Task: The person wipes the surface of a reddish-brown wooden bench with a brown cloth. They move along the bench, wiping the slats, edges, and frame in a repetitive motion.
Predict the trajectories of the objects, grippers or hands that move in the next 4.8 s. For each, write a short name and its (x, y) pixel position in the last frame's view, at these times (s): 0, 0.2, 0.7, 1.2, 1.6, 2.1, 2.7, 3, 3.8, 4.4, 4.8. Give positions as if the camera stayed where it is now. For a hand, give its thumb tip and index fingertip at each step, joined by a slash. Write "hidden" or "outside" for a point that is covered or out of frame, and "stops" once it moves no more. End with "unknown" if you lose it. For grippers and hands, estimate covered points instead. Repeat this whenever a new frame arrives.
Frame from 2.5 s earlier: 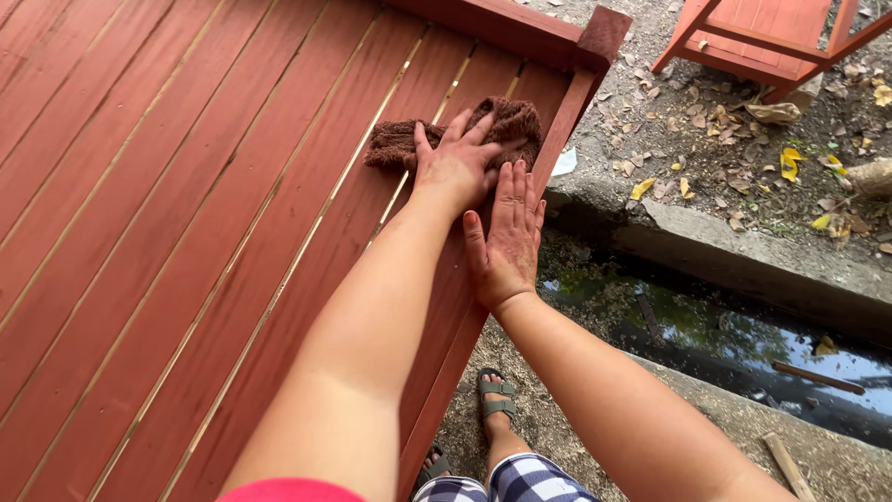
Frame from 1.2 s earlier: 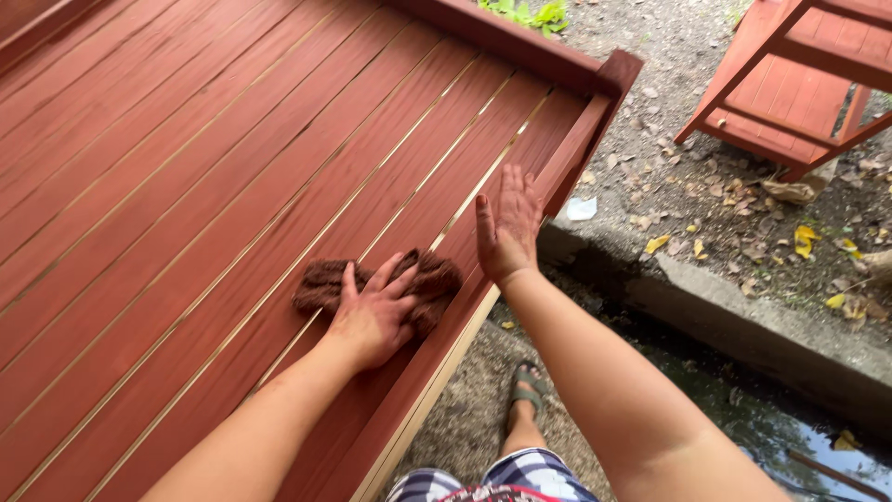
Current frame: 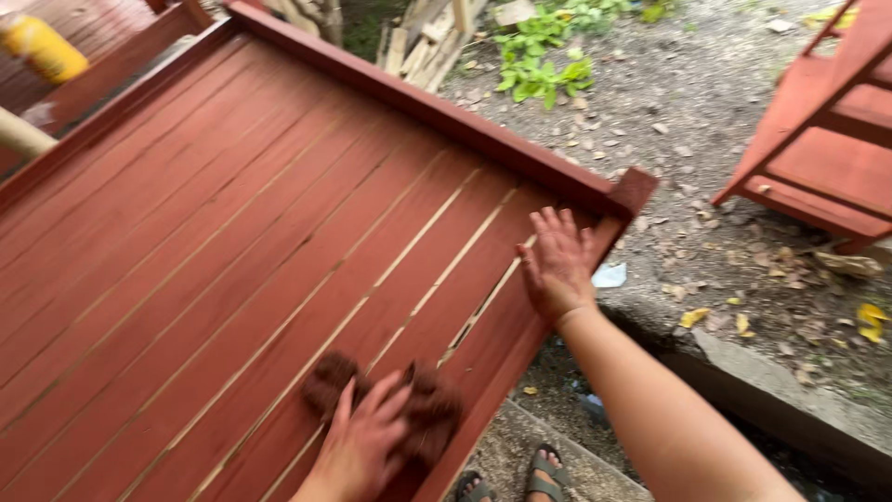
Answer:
brown cloth: (387, 402) (361, 435) (474, 231) (370, 331) (308, 377) (430, 188) (205, 455) (263, 371) (245, 348) (373, 186) (327, 245)
left hand: (397, 461)/(398, 433) (362, 485)/(362, 464) (499, 258)/(502, 235) (397, 362)/(395, 330) (346, 398)/(340, 346) (473, 201)/(463, 183) (258, 434)/(219, 402) (309, 363)/(280, 322) (289, 332)/(252, 312) (424, 177)/(394, 144) (359, 242)/(346, 210)
right hand: (519, 247)/(537, 211) (516, 248)/(539, 219) (516, 255)/(549, 212) (479, 246)/(502, 198) (469, 233)/(486, 191) (482, 238)/(495, 183) (473, 218)/(484, 184) (443, 217)/(456, 173) stops

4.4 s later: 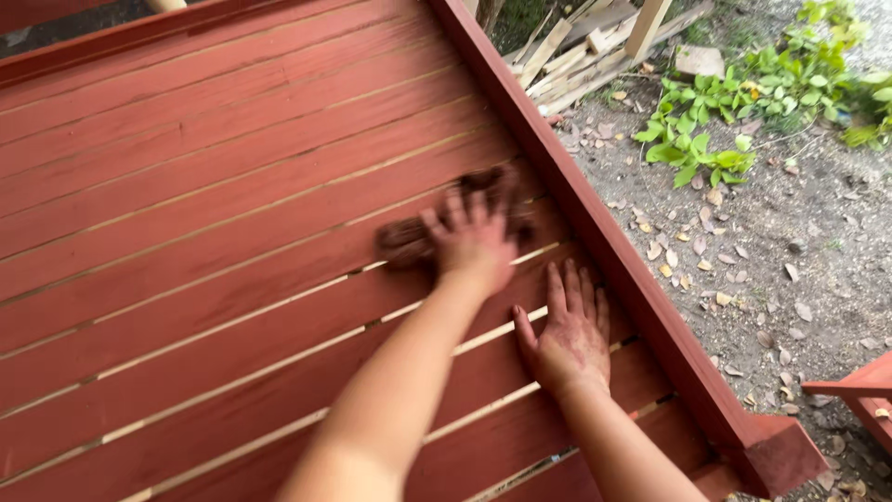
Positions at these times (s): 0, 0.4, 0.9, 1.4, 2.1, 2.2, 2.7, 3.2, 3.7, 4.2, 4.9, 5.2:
brown cloth: (453, 223) (373, 263) (234, 310) (441, 195) (245, 270) (355, 224) (356, 197) (133, 301) (449, 146) (121, 316) (478, 179) (289, 268)
left hand: (514, 243)/(500, 187) (407, 277)/(410, 234) (295, 278)/(265, 250) (484, 211)/(476, 169) (299, 261)/(275, 228) (406, 228)/(392, 184) (396, 207)/(385, 183) (200, 267)/(168, 235) (493, 167)/(485, 145) (174, 308)/(151, 296) (510, 215)/(502, 187) (315, 290)/(320, 250)

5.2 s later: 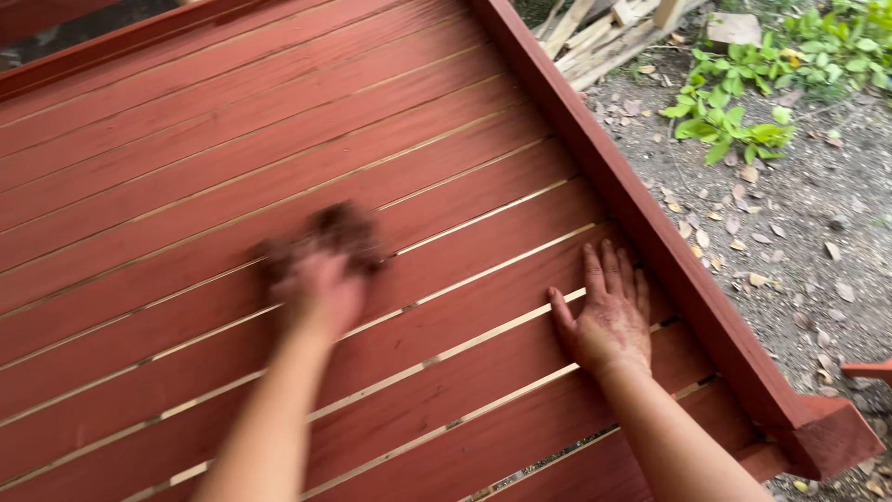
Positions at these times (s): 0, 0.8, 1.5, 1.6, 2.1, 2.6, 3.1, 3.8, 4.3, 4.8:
brown cloth: (323, 252) (500, 145) (293, 295) (368, 285) (770, 386) (566, 139) (514, 94) (739, 354) (709, 342) (602, 400)
left hand: (348, 274)/(352, 234) (523, 183)/(521, 148) (310, 308)/(305, 275) (377, 295)/(373, 266) (808, 456)/(814, 407) (599, 145)/(586, 98) (550, 107)/(543, 99) (751, 365)/(739, 331) (687, 403)/(712, 373) (568, 400)/(579, 399)
right hand: (551, 290)/(592, 242) (549, 296)/(592, 246) (583, 269)/(613, 234) (629, 278)/(652, 251) outside/(878, 347) (776, 350)/(785, 338) (783, 364)/(792, 350) outside outside outside

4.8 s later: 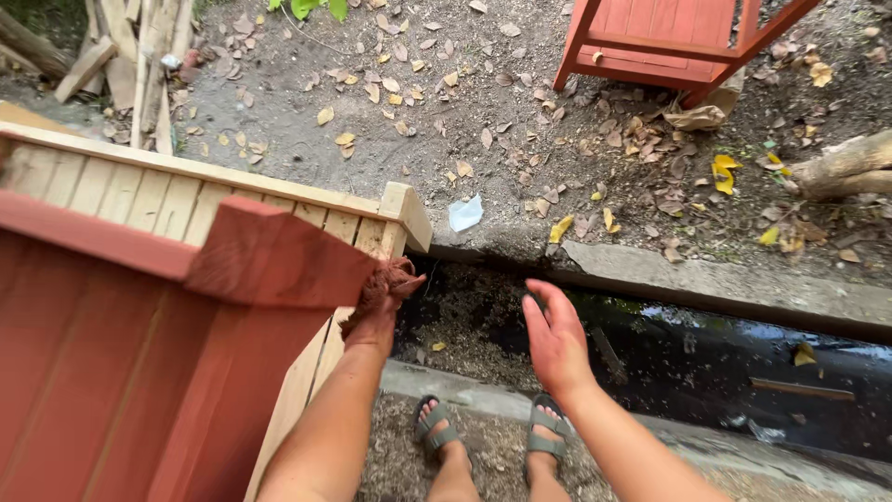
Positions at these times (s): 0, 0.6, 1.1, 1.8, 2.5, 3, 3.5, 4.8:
brown cloth: (383, 290) (392, 295) (379, 325) (396, 301) (390, 309) (376, 285) (213, 205) outside
left hand: (353, 321)/(370, 307) (411, 323)/(410, 304) (356, 325)/(358, 306) (352, 285)/(360, 264) (362, 292)/(369, 274) (332, 293)/(357, 256) (280, 198)/(245, 162) (58, 242)/(17, 209)
right hand: (527, 303)/(532, 285) (487, 333)/(485, 326) (480, 352)/(473, 349) (490, 322)/(476, 319) (488, 321)/(478, 312) (446, 244)/(423, 245) (364, 177)/(344, 182) (246, 57)/(260, 72)

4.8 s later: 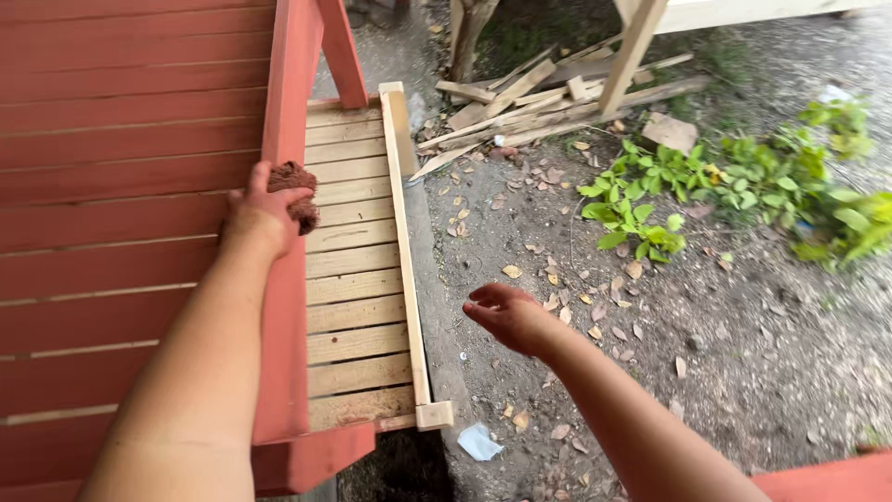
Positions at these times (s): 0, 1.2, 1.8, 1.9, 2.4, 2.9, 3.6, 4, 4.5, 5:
brown cloth: (283, 198) (279, 115) (286, 43) (285, 39) (293, 61) (291, 230) (308, 382) (312, 172) (330, 76) (352, 81)
left hand: (292, 228)/(306, 195) (312, 105)/(256, 78) (316, 47)/(311, 49) (316, 34)/(313, 38) (325, 89)/(314, 64) (327, 257)/(311, 232) (345, 401)/(316, 384) (318, 180)/(306, 172) (349, 89)/(340, 65) (366, 72)/(346, 77)
right hand: (465, 308)/(471, 302) (385, 131)/(387, 134) (328, 45)/(325, 51) (327, 40)/(324, 50) (334, 70)/(334, 76) (326, 213)/(327, 227) (339, 259)/(336, 265) (355, 129)/(353, 136) (393, 94)/(391, 103) (415, 98)/(413, 111)

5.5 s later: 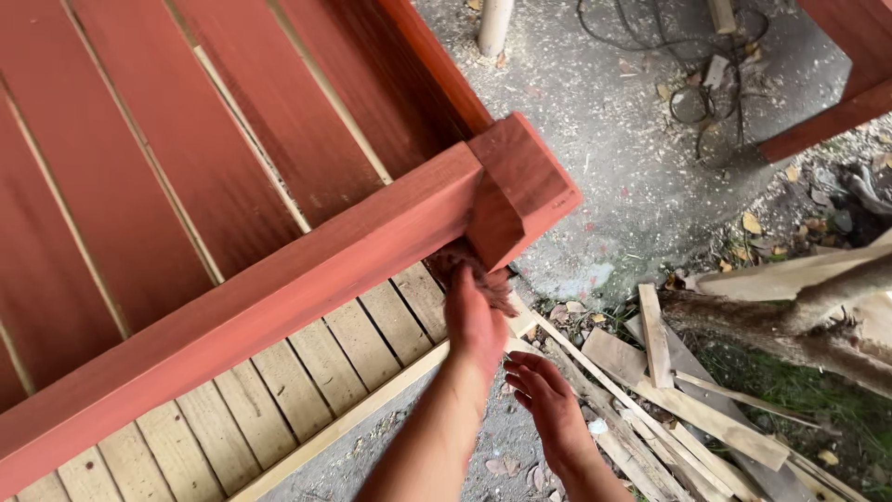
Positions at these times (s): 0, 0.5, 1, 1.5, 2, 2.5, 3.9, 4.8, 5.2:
brown cloth: (477, 276) (471, 280) (392, 289) (81, 450) outside outside (302, 173) (309, 155) outside
left hand: (468, 274)/(483, 262) (453, 252)/(473, 239) (332, 271)/(352, 240) (7, 423)/outside outside outside (368, 217)/(375, 181) (387, 215)/(393, 163) outside
right hand: (526, 369)/(510, 359) (543, 363)/(522, 359) (468, 332)/(457, 330) (306, 358)/(303, 354) (224, 413)/(244, 400) (120, 441)/(132, 425) (343, 131)/(352, 109) (350, 144)/(365, 117) (360, 143)/(379, 116)

